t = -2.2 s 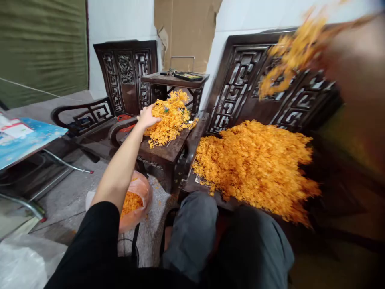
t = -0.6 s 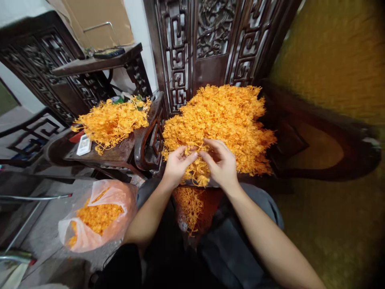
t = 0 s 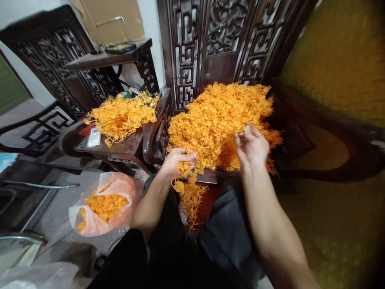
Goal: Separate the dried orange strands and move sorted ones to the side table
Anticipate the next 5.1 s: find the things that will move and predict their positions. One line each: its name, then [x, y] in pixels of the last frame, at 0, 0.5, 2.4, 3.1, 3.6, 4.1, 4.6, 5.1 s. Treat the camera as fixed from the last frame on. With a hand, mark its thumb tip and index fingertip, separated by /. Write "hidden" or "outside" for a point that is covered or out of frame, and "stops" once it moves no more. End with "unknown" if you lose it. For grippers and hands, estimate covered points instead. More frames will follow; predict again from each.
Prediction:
orange branching sprig: [188, 173] [191, 174] [192, 158] [192, 160] [193, 154] [199, 160] [202, 155] [193, 158]
left hand: [200, 154]/[197, 158] [204, 160]/[203, 163] [182, 134]/[179, 138] [192, 139]/[187, 143] [184, 129]/[179, 135] [182, 137]/[181, 148] [203, 148]/[193, 151] [199, 143]/[195, 144]
right hand: [231, 130]/[234, 129] [231, 131]/[227, 142] [226, 139]/[222, 146] [193, 161]/[194, 145] [209, 160]/[200, 156] [203, 149]/[204, 137] [207, 152]/[203, 147] [196, 159]/[192, 149]

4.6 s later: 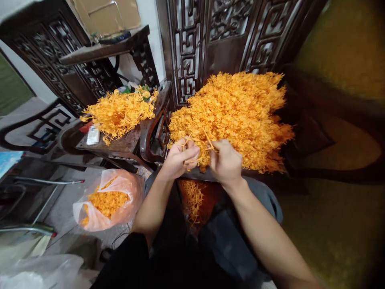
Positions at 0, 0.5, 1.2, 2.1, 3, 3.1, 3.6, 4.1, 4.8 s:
orange branching sprig: [202, 153] [192, 156] [199, 157] [194, 155] [198, 157] [199, 160] [199, 159] [169, 162] [187, 162]
left hand: [201, 146]/[191, 148] [198, 141]/[195, 141] [198, 142]/[198, 149] [186, 136]/[184, 144] [190, 140]/[191, 143] [192, 141]/[193, 145] [196, 146]/[194, 148] [177, 146]/[170, 150] [192, 145]/[184, 149]
right hand: [207, 149]/[203, 144] [196, 157]/[192, 146] unknown

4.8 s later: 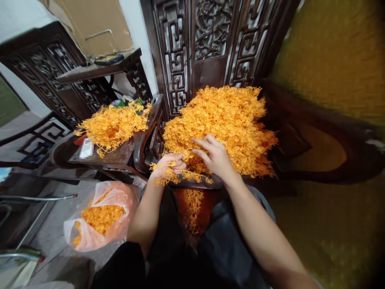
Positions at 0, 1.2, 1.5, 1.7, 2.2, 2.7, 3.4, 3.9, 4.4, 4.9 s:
orange branching sprig: [180, 171] [187, 176] [185, 168] [188, 167] [188, 171] [192, 172] [188, 160] [181, 173] [184, 167] [190, 170]
left hand: [184, 154]/[177, 158] [179, 148]/[174, 161] [175, 146]/[173, 156] [180, 147]/[179, 156] [185, 149]/[184, 158] [195, 154]/[191, 162] [182, 147]/[181, 152] [171, 144]/[172, 153] [185, 151]/[186, 158] [191, 156]/[191, 158]
right hand: [199, 145]/[197, 140] [229, 130]/[226, 139] [198, 144]/[199, 143] [193, 147]/[191, 143] [221, 136]/[225, 139] [201, 145]/[203, 147] [216, 97]/[216, 101] [181, 173]/[193, 182] [211, 94]/[214, 92] [192, 163]/[191, 161]

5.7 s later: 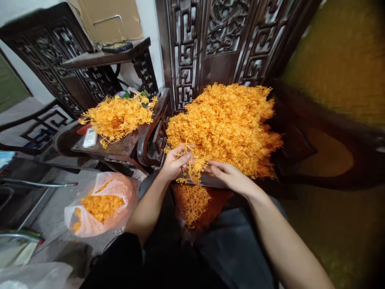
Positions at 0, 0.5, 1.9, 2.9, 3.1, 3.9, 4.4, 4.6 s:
orange branching sprig: [192, 165] [203, 160] [199, 187] [195, 187] [195, 175] [175, 157] [194, 173] [206, 173]
left hand: [192, 154]/[195, 148] [200, 164]/[197, 151] [206, 157]/[197, 160] [207, 170]/[195, 171] [194, 151]/[187, 156] [166, 136]/[168, 143] [164, 164]/[187, 175] [191, 151]/[193, 152]
right hand: [206, 167]/[200, 165] [217, 148]/[218, 150] [242, 126]/[242, 137] [229, 133]/[227, 141] [230, 138]/[222, 143] [218, 82]/[225, 76] [202, 150]/[202, 152] [204, 152]/[206, 151]

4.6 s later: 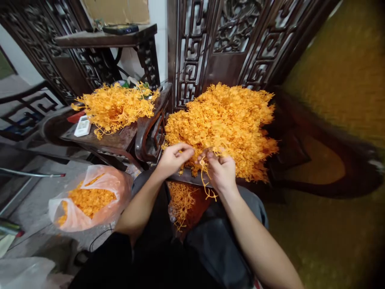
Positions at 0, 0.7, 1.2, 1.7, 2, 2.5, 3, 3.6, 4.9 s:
orange branching sprig: [206, 173] [191, 187] [180, 173] [171, 173] [183, 169] [178, 166] [183, 170] [192, 163] [192, 179]
left hand: [192, 149]/[193, 151] [201, 155]/[195, 164] [193, 149]/[189, 156] [191, 153]/[183, 158] [189, 145]/[185, 152] [184, 141]/[178, 149] [190, 145]/[183, 153] [195, 150]/[187, 160] [191, 151]/[184, 159]
right hand: [206, 151]/[206, 151] [220, 136]/[214, 148] [214, 151]/[211, 143] [261, 122]/[249, 136] [202, 145]/[198, 152] [200, 154]/[205, 157] [194, 152]/[198, 160] [220, 145]/[217, 142] [204, 152]/[201, 144]

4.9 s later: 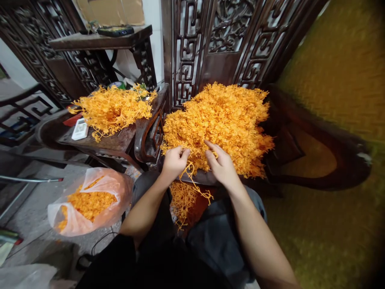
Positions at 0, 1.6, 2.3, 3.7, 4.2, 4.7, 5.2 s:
orange branching sprig: hidden hidden hidden [247, 36] [210, 116] [196, 148] [204, 166]
left hand: [191, 150]/[185, 159] [199, 195]/[201, 196] [127, 121]/[121, 100] [102, 116]/[95, 99] [219, 110]/[218, 97] [200, 149]/[202, 151] [208, 142]/[201, 151]

